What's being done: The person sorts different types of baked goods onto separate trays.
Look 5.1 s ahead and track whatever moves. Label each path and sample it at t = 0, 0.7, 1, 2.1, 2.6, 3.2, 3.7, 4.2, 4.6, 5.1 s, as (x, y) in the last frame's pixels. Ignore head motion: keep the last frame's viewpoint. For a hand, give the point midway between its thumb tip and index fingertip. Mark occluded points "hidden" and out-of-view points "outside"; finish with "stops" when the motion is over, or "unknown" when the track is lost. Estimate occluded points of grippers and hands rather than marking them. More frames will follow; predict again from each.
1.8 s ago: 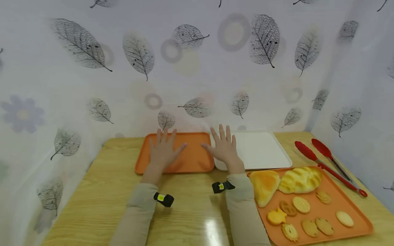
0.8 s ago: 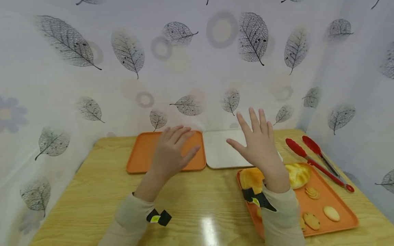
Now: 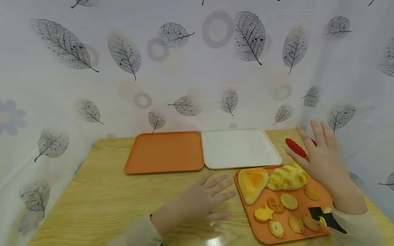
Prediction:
orange serving tray: (292, 201) (292, 201) (293, 198) (266, 202) (239, 204) (218, 205) (215, 204) stops
left hand: (233, 206) (244, 227) (246, 226) (215, 227) (188, 229) (168, 225) (166, 222) (166, 209) (168, 206) unknown
right hand: (293, 139) (325, 183) (324, 189) (304, 203) (283, 209) (268, 211) (264, 207) (273, 174) (295, 150) (321, 144)

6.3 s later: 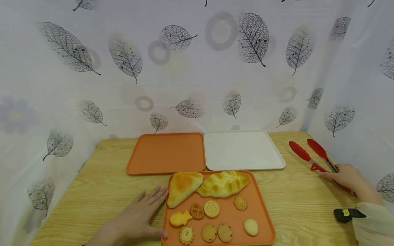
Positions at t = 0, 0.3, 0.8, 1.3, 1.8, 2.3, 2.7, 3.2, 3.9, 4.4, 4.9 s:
red kitchen tongs: (324, 166) (323, 165) (318, 158) (303, 150) (283, 157) (267, 171) (263, 178) (259, 178) (260, 177) (262, 173) (264, 166)
long ridged bread: (223, 184) (223, 184) (223, 184) (223, 184) (223, 184) (223, 184) (223, 184) (223, 184) (223, 184) (226, 180) (229, 172)
right hand: (329, 171) (330, 169) (327, 163) (309, 155) (290, 161) (274, 174) (267, 179) (265, 180) (265, 179) (269, 176) (270, 171)

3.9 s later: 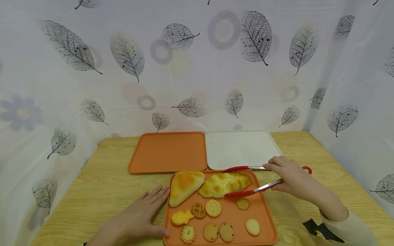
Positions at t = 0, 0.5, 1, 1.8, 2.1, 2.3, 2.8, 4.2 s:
red kitchen tongs: (263, 178) (266, 174) (269, 169) (248, 146) (237, 139) (226, 136) (211, 135) (203, 134)
long ridged bread: (225, 184) (228, 180) (231, 171) (213, 152) (204, 144) (196, 143) (186, 142) (182, 142)
right hand: (267, 179) (271, 176) (273, 171) (254, 148) (242, 139) (233, 136) (215, 135) (207, 134)

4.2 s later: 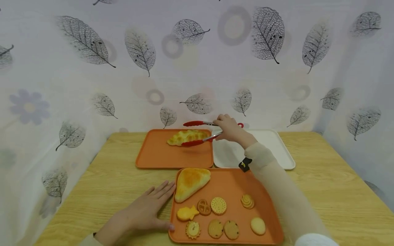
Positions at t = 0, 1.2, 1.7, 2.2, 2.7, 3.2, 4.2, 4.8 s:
red kitchen tongs: (210, 131) (229, 156) (227, 170) (227, 173) (229, 171) (237, 162) (219, 140) (197, 138)
triangular bread: (191, 182) (191, 182) (191, 182) (191, 183) (192, 181) (197, 170) (183, 147) (167, 149)
right hand: (213, 131) (235, 156) (235, 169) (235, 171) (236, 169) (244, 162) (224, 140) (202, 137)

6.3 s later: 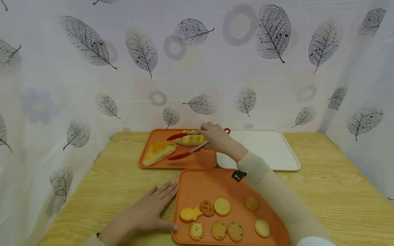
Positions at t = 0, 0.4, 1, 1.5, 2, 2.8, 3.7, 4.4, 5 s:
red kitchen tongs: (195, 141) (212, 143) (241, 154) (262, 170) (279, 187) (287, 197) (291, 194) (298, 190) (300, 186)
swirl cookie: (251, 203) (251, 203) (251, 203) (251, 203) (251, 203) (251, 203) (254, 194) (259, 191) (258, 187)
right hand: (199, 141) (218, 143) (247, 155) (267, 173) (286, 190) (296, 200) (300, 197) (307, 194) (311, 190)

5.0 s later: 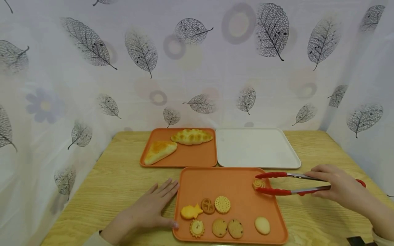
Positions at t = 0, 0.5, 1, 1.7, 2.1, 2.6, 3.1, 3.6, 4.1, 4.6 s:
red kitchen tongs: (300, 183) (303, 170) (306, 149) (313, 133) (310, 135) (306, 138) (302, 140) (302, 136) (295, 136) (284, 141)
swirl cookie: (259, 184) (262, 168) (265, 145) (276, 126) (276, 127) (276, 132) (273, 134) stops
right hand: (311, 187) (311, 174) (315, 154) (320, 137) (316, 138) (312, 141) (309, 142) (308, 139) (301, 139) (291, 145)

